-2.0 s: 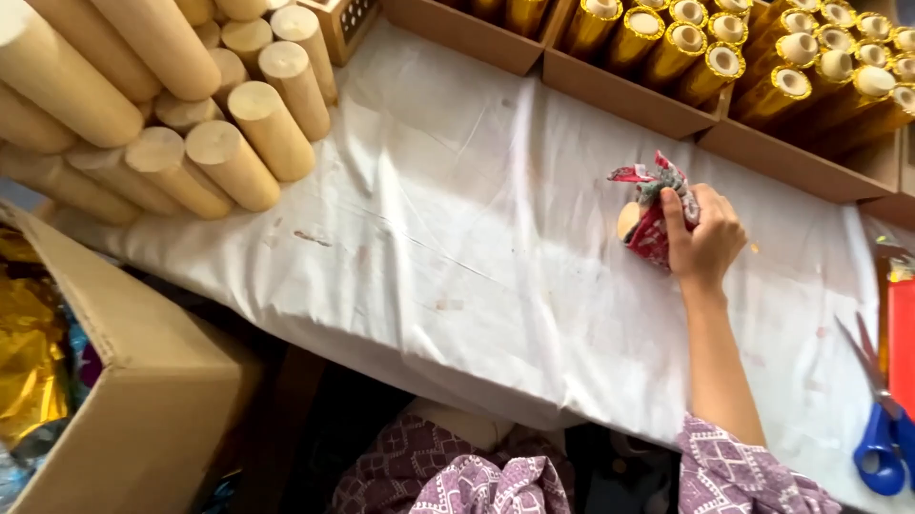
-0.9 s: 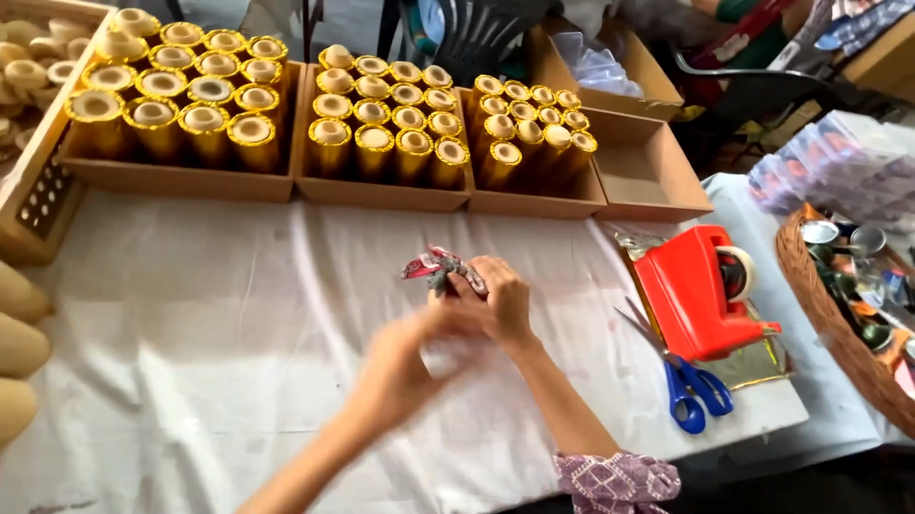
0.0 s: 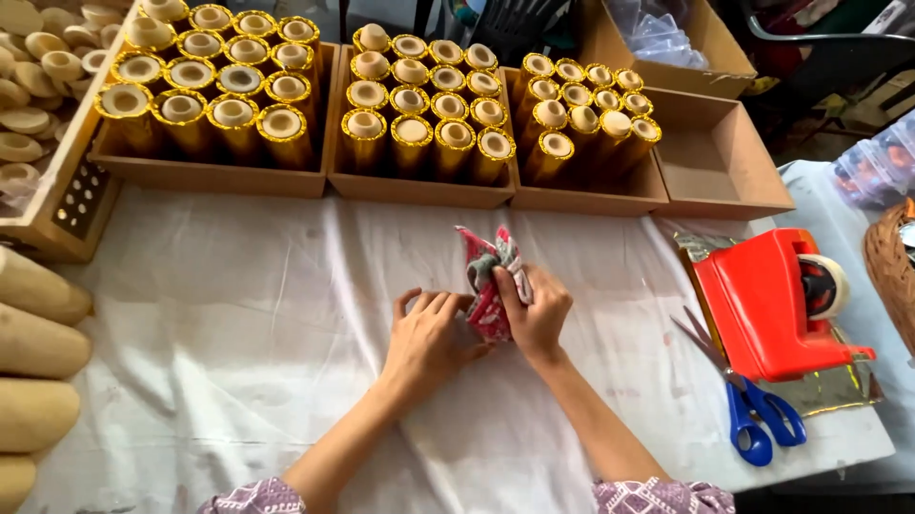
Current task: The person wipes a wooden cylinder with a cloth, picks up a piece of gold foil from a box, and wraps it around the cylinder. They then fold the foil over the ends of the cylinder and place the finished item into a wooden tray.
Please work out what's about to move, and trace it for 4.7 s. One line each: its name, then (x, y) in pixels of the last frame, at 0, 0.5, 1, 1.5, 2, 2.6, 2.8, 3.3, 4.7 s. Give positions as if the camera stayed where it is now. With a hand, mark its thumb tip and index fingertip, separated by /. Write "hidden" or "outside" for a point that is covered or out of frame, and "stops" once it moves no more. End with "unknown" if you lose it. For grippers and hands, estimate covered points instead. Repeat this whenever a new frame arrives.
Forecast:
red patterned cloth: (492, 283) (538, 264) (478, 299) (459, 303) (516, 264) (519, 261) (452, 310) (516, 268) (492, 286)
plain wooden cylinder: hidden (512, 311) (506, 312) (501, 312) (495, 312) (498, 313) (497, 314) (494, 315) (482, 318)
left hand: (485, 348)/(468, 296) (480, 344)/(474, 293) (467, 336)/(455, 289) (480, 341)/(464, 306) (474, 334)/(469, 290) (480, 336)/(462, 293) (469, 333)/(455, 297) stops
right hand: (498, 267)/(517, 280) (531, 270)/(540, 271) (475, 306)/(499, 272) (492, 295)/(515, 284) (508, 268)/(526, 276) (510, 265)/(524, 271) (483, 298)/(509, 284) (504, 275)/(518, 274) (482, 297)/(504, 276)

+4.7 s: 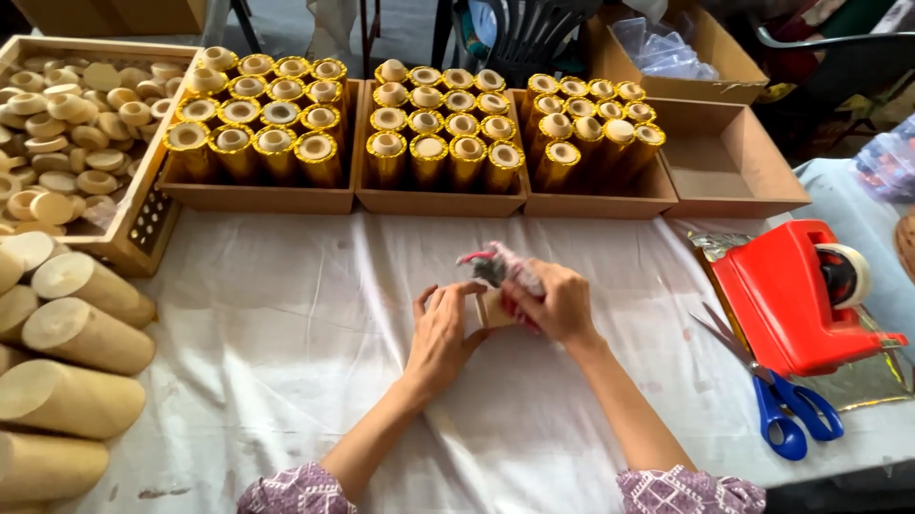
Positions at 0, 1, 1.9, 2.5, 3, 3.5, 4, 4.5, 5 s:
red patterned cloth: (508, 277) (526, 262) (526, 268) (488, 282) (535, 261) (536, 267) (473, 282) (502, 281) (519, 273)
plain wooden cylinder: (499, 307) (503, 300) (511, 306) (513, 310) (514, 314) (516, 312) (511, 316) (505, 320) (523, 313)
left hand: (491, 327)/(471, 284) (491, 323)/(475, 281) (503, 330)/(487, 286) (489, 328)/(472, 293) (506, 343)/(483, 299) (496, 342)/(495, 293) (478, 323)/(450, 272) (499, 339)/(482, 292) (496, 339)/(486, 304)
right hand: (499, 287)/(519, 268) (519, 260)/(527, 263) (521, 262)/(535, 264) (486, 296)/(514, 269) (520, 267)/(539, 272) (516, 267)/(531, 267) (466, 306)/(497, 273) (489, 288)/(513, 289) (498, 293)/(527, 270)

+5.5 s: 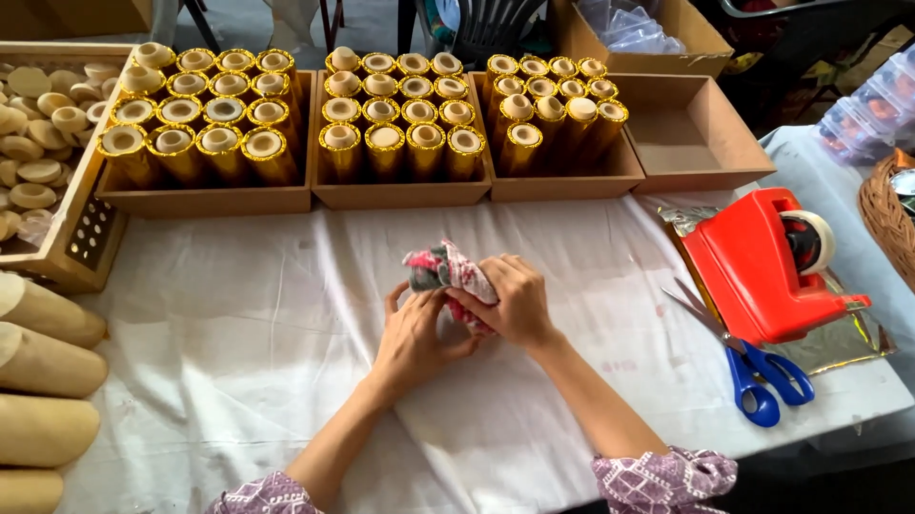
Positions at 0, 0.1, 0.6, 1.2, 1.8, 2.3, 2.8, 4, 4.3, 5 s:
red patterned cloth: (459, 280) (473, 271) (470, 267) (501, 255) (476, 256) (497, 256) (492, 251) (496, 258) (486, 256) (492, 263)
plain wooden cylinder: (476, 307) (472, 308) (468, 302) (484, 299) (465, 293) (447, 282) (467, 285) (480, 303) (473, 301) (480, 307)
left hand: (477, 342)/(455, 293) (472, 334)/(451, 289) (464, 326)/(441, 268) (470, 324)/(441, 274) (465, 317)/(430, 274) (458, 304)/(422, 274) (466, 311)/(456, 268) (461, 327)/(446, 264) (471, 333)/(453, 286) (478, 334)/(461, 293)
right hand: (455, 281)/(486, 276) (468, 281)/(496, 270) (467, 276)/(497, 268) (487, 259)/(502, 257) (470, 278)/(484, 257) (500, 253)/(505, 264) (488, 267)/(506, 230) (487, 251)/(500, 246) (477, 260)/(504, 251) (477, 265)/(503, 263)

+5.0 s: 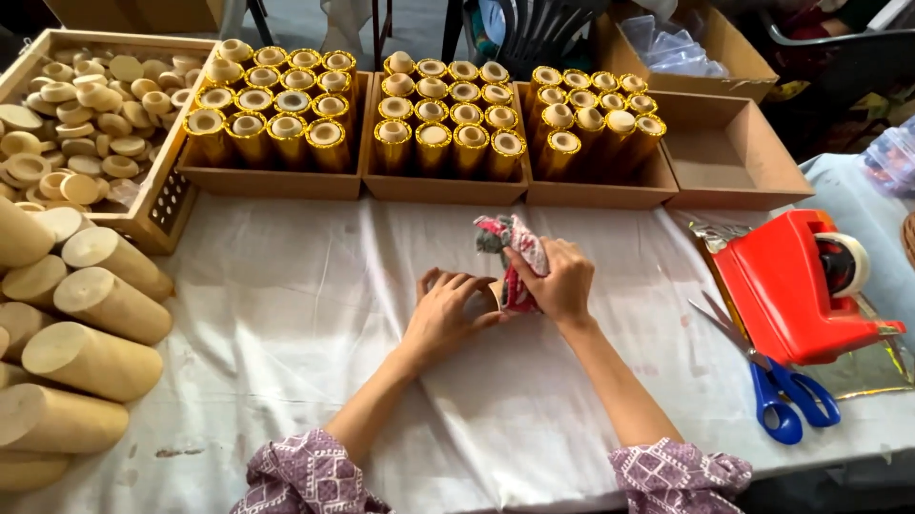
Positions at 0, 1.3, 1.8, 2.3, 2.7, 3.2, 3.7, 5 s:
red patterned cloth: (518, 254) (480, 277) (517, 257) (470, 275) (482, 280) (492, 287) (504, 283) (515, 260)
left hand: (499, 319)/(486, 280) (480, 304)/(471, 271) (483, 310)/(475, 266) (474, 314)/(464, 286) (481, 307)/(445, 234) (475, 308)/(472, 261) (472, 303)/(464, 257) (487, 304)/(444, 259)
right hand: (503, 253)/(529, 255) (476, 283)/(503, 255) (502, 254)/(529, 256) (466, 291)/(489, 244) (473, 291)/(505, 252) (480, 296)/(506, 256) (763, 294)/(742, 273) (496, 255)/(523, 256)

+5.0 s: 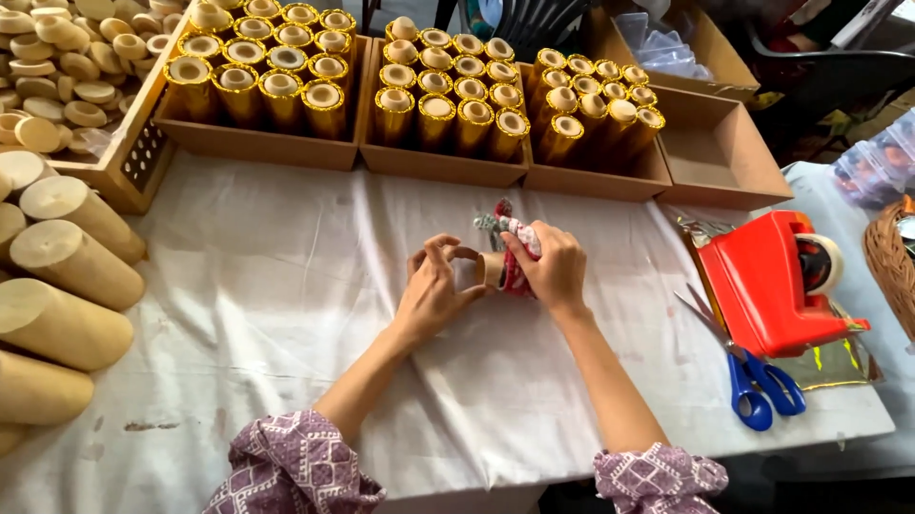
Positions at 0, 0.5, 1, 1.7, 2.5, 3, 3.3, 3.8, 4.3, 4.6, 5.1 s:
red patterned cloth: (516, 247) (523, 256) (564, 236) (578, 231) (486, 274) (521, 258) (491, 256) (523, 251) (530, 239) (548, 244) (545, 242)
plain wooden cylinder: (496, 270) (503, 276) (520, 285) (507, 270) (503, 277) (500, 281) (500, 280) (501, 279) (500, 267) (516, 274) (496, 259)
left hand: (486, 290)/(446, 242) (486, 294)/(451, 246) (501, 302)/(469, 254) (478, 292)/(472, 251) (484, 306)/(476, 267) (490, 307)/(484, 259) (482, 300)/(479, 262) (488, 307)/(480, 259) (496, 298)/(485, 258) (496, 302)/(510, 271) (485, 274)/(470, 260)
right hand: (499, 241)/(525, 244) (504, 254)/(529, 243) (567, 220)/(565, 236) (597, 236)/(588, 233) (498, 254)/(528, 251) (511, 245)/(536, 251) (497, 254)/(528, 259) (513, 240)/(531, 249) (538, 236)/(527, 244) (545, 234)/(547, 231) (536, 239)/(552, 239)

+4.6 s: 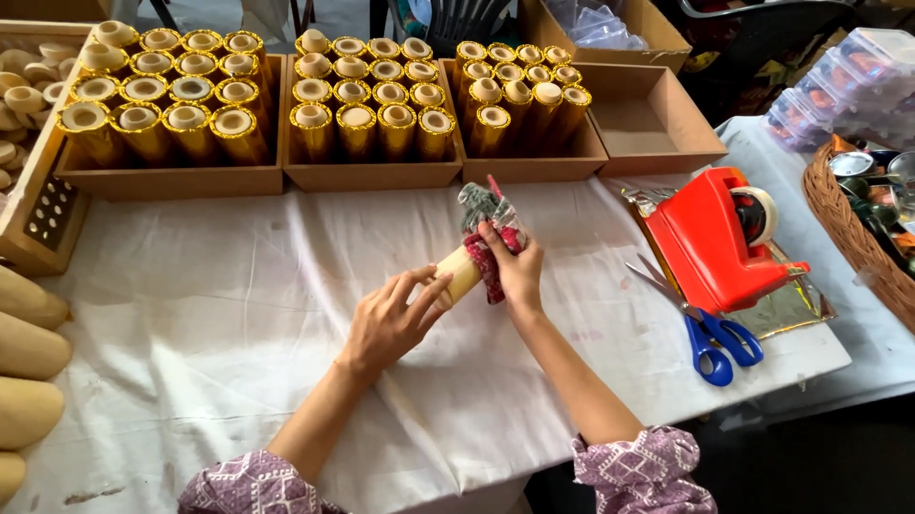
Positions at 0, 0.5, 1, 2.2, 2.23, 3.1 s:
red patterned cloth: (490, 236) (482, 235) (489, 233) (483, 224) (485, 226) (440, 252)
plain wooden cylinder: (459, 273) (435, 260) (448, 264) (458, 279) (459, 281) (444, 288)
left hand: (442, 305)/(449, 272) (426, 278)/(410, 265) (438, 285)/(412, 250) (458, 311)/(426, 260) (457, 310)/(424, 259) (451, 312)/(404, 235)
right hand: (484, 225)/(487, 222) (471, 234)/(490, 230) (492, 223)/(498, 222) (483, 225)/(485, 217) (484, 224)/(486, 217) (440, 256)/(454, 239)

